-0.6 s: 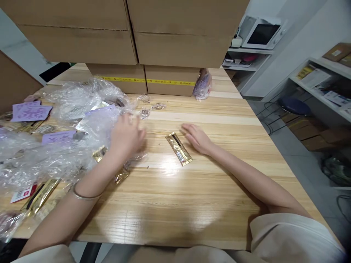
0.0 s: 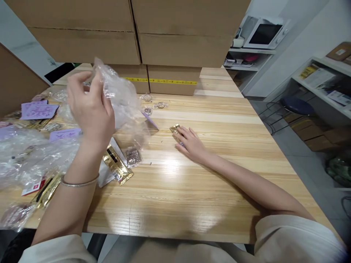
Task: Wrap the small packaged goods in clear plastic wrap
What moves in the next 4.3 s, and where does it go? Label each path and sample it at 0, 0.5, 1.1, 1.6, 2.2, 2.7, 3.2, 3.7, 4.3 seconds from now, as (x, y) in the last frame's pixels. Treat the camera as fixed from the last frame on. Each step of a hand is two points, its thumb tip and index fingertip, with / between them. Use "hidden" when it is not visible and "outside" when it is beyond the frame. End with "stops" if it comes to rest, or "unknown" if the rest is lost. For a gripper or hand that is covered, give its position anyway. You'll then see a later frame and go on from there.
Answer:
clear plastic wrap sheet: (121, 102) (181, 157) (203, 147) (198, 151) (185, 150) (198, 144) (196, 156) stops
small purple packet: (150, 121) (150, 121) (150, 121) (150, 121) (150, 121) (150, 121) (147, 129) (183, 129) (184, 138)
right hand: (176, 145)/(172, 134) (188, 150)/(190, 115) (225, 109)/(218, 119) (230, 110)/(222, 109) (198, 138)/(201, 119) (232, 113)/(240, 112) unknown

